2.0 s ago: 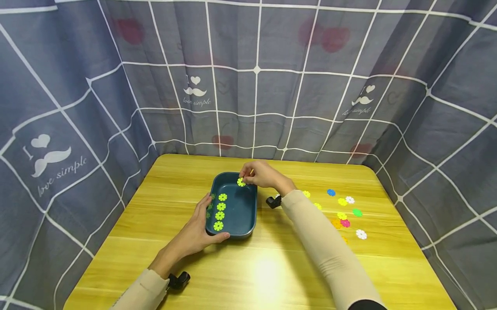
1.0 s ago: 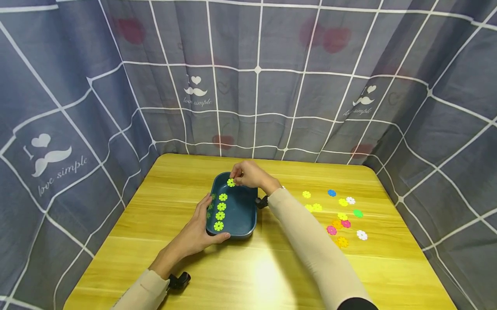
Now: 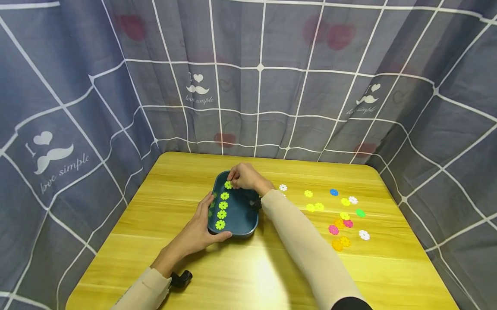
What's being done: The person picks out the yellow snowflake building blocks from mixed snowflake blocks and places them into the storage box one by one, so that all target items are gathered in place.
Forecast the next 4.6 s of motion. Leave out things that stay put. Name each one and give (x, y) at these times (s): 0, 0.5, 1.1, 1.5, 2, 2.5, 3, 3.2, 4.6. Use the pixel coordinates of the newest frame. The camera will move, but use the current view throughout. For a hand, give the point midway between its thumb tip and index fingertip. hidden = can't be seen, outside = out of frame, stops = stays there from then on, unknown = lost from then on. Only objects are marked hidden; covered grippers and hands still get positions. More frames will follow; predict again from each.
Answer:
right hand: (228, 183) (225, 184) (224, 185) (226, 185) (228, 184) (230, 181) (237, 178) (240, 178) (275, 186)

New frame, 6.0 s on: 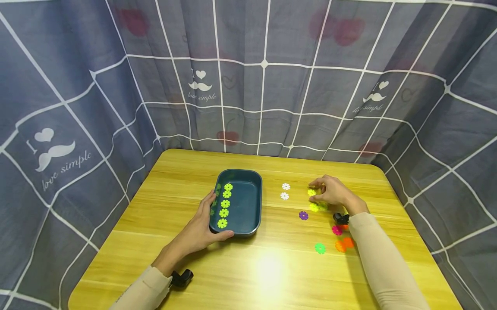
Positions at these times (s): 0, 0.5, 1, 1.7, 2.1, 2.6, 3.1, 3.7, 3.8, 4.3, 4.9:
yellow snowflake block: (311, 192) (311, 192) (311, 194) (312, 196) (310, 195) (303, 191) (295, 189) (287, 189) (286, 190) (277, 191) (264, 195)
right hand: (309, 194) (309, 195) (310, 196) (311, 198) (310, 198) (302, 194) (294, 192) (286, 193) (284, 193) (275, 194) (263, 198)

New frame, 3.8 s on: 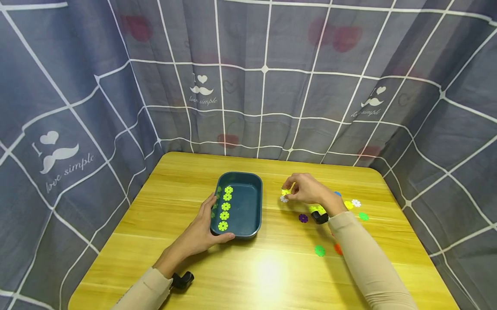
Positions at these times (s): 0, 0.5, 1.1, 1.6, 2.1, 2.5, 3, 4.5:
yellow snowflake block: (286, 192) (277, 194) (264, 197) (254, 204) (244, 210) (237, 216) (233, 222) (234, 229)
right hand: (284, 196) (275, 197) (263, 201) (251, 207) (241, 214) (233, 220) (231, 226) (230, 228)

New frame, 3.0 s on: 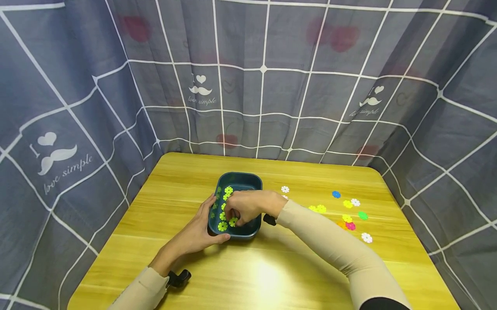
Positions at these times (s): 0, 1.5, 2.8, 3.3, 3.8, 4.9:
right hand: (230, 226) (230, 228) (240, 214) (256, 208) (276, 206) (310, 210)

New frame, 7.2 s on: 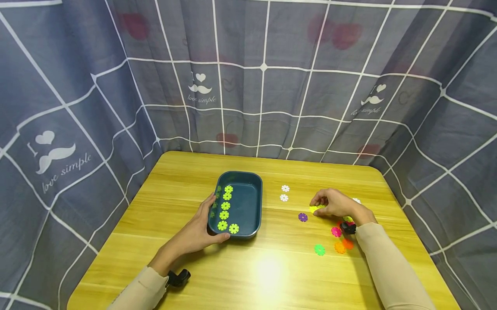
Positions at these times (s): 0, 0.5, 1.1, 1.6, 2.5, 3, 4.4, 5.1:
yellow snowflake block: (313, 208) (314, 209) (313, 208) (311, 206) (300, 202) (293, 202) (268, 201) (252, 203)
right hand: (312, 212) (312, 213) (311, 211) (309, 209) (299, 206) (291, 205) (265, 204) (248, 206)

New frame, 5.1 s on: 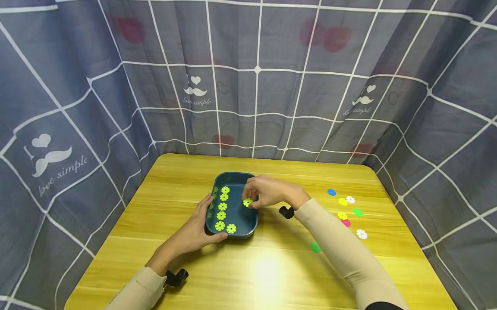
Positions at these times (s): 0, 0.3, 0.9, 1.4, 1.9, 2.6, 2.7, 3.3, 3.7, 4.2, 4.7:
yellow snowflake block: (248, 202) (243, 204) (236, 208) (234, 210) (233, 212) (234, 217) stops
right hand: (244, 205) (239, 207) (231, 211) (230, 215) (229, 217) (229, 216) (229, 215) (235, 211) (245, 208) (260, 205) (276, 205)

